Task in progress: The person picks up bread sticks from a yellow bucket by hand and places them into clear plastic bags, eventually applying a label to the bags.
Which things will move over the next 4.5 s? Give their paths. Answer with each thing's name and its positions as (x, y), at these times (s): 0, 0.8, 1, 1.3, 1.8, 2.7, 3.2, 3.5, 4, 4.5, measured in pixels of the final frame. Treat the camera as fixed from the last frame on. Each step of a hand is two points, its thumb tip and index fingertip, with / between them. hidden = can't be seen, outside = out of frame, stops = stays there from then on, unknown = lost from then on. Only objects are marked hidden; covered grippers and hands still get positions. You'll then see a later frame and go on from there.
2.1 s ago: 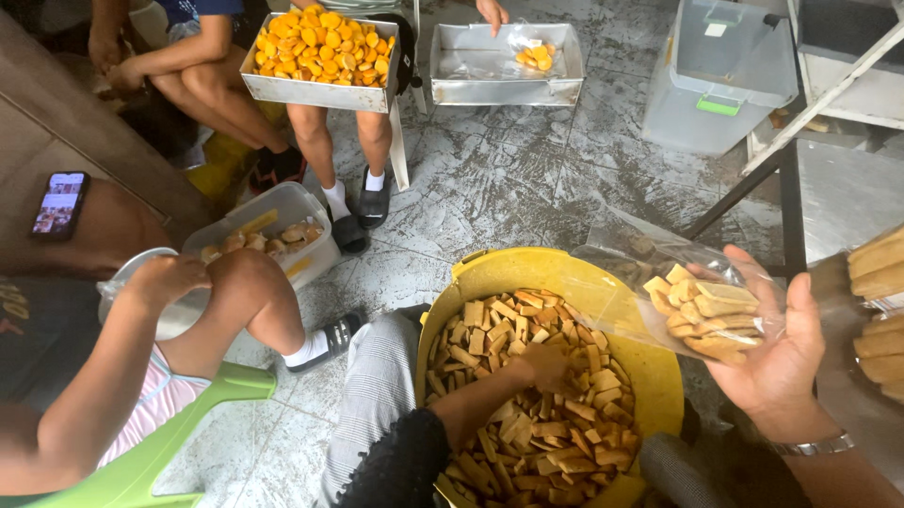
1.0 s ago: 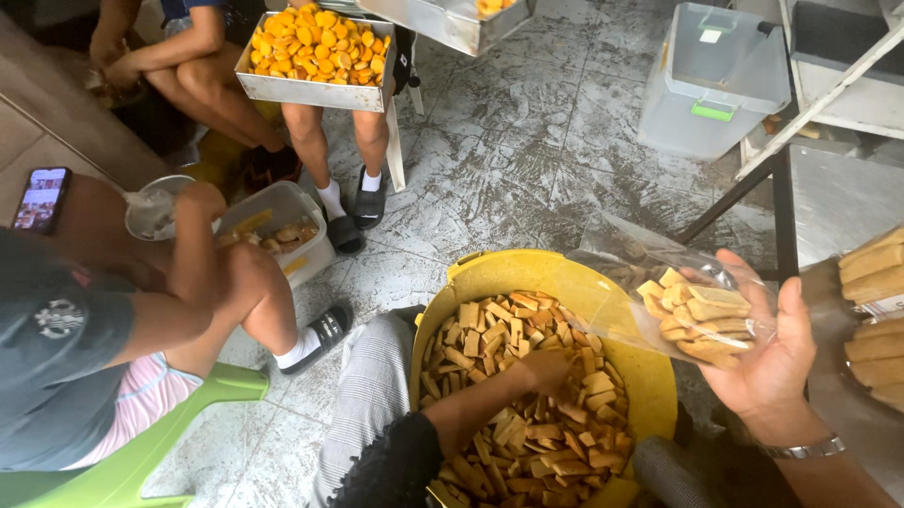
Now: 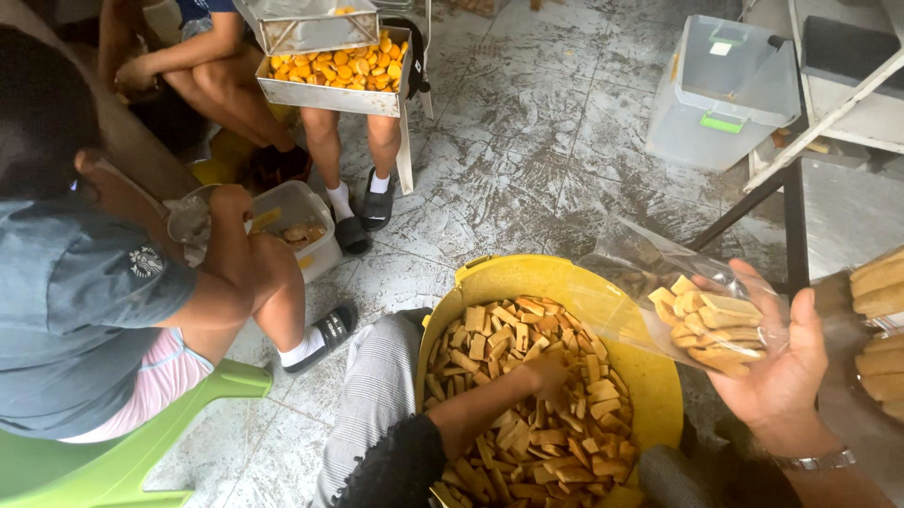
handful of bread sticks: hidden hidden hidden hidden hidden hidden hidden hidden (588, 337) (559, 255)
left hand: (562, 420)/(571, 390) (553, 412)/(575, 391) (548, 418)/(580, 387) (536, 424)/(585, 394) (557, 428)/(588, 408) (572, 435)/(589, 411) (559, 408)/(574, 400) (562, 406)/(572, 397) (581, 351)/(598, 327) (561, 274)/(568, 241)
right hand: (813, 292)/(731, 265) (812, 289)/(731, 264) (814, 291)/(731, 265) (813, 291)/(733, 266) (812, 286)/(730, 263) (811, 285)/(730, 262) (806, 286)/(726, 263) (804, 287)/(724, 265) (824, 295)/(744, 268) (820, 293)/(750, 268)

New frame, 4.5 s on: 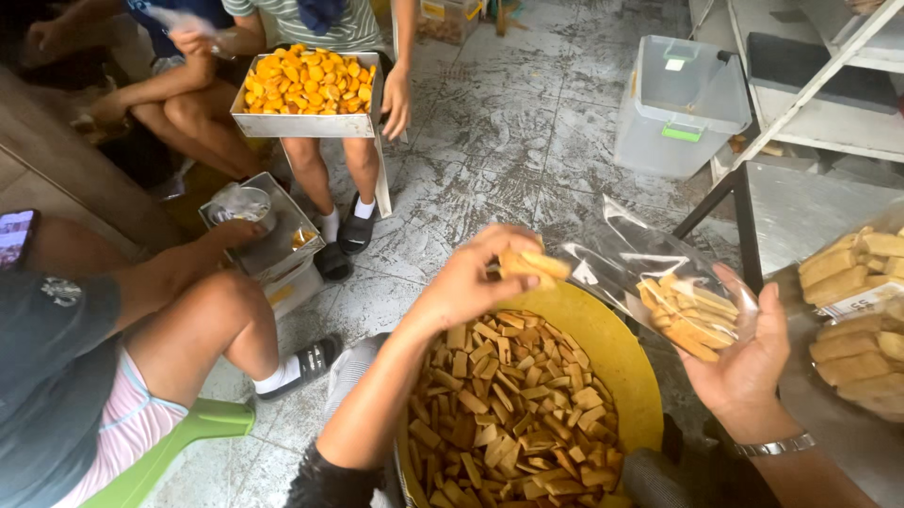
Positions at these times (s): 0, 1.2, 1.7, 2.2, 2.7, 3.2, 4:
clear plastic bag of bread sticks: (671, 296) (650, 322) (634, 315) (643, 324) (633, 322) (633, 323) (620, 348)
handful of bread sticks: (533, 267) (614, 336) (624, 311) (655, 332) (648, 332) (655, 330) hidden
left hand: (536, 285)/(541, 253) (599, 322)/(624, 310) (604, 291)/(626, 283) (648, 337)/(672, 312) (618, 353)/(673, 304) (637, 336)/(680, 307) (660, 379)/(658, 373)
right hand: (779, 288)/(715, 268) (735, 288)/(673, 274) (734, 293)/(674, 271) (742, 295)/(681, 275) (720, 298)/(653, 274) (711, 315)/(674, 268) (715, 329)/(674, 282)

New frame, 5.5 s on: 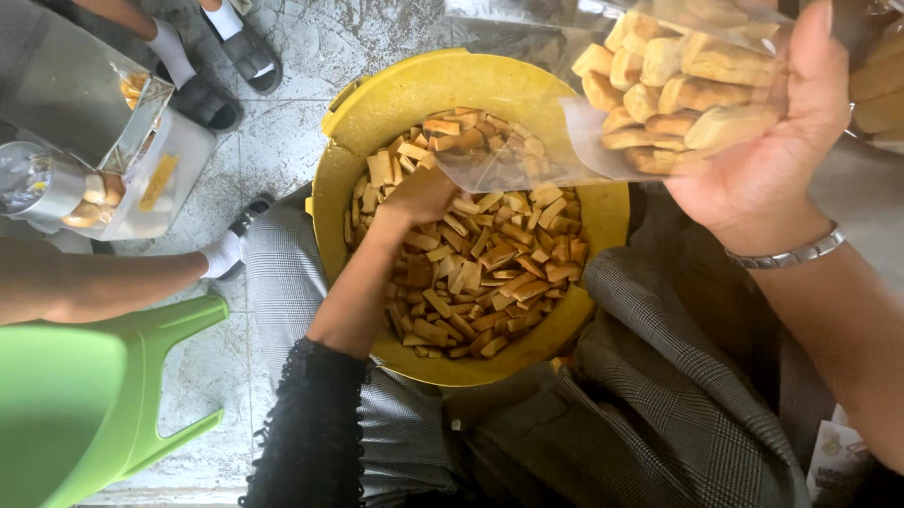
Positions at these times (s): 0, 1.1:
clear plastic bag of bread sticks: (643, 96) (634, 63)
left hand: (456, 202)/(478, 184) (494, 218)/(505, 199)
right hand: (822, 40)/(732, 31) outside

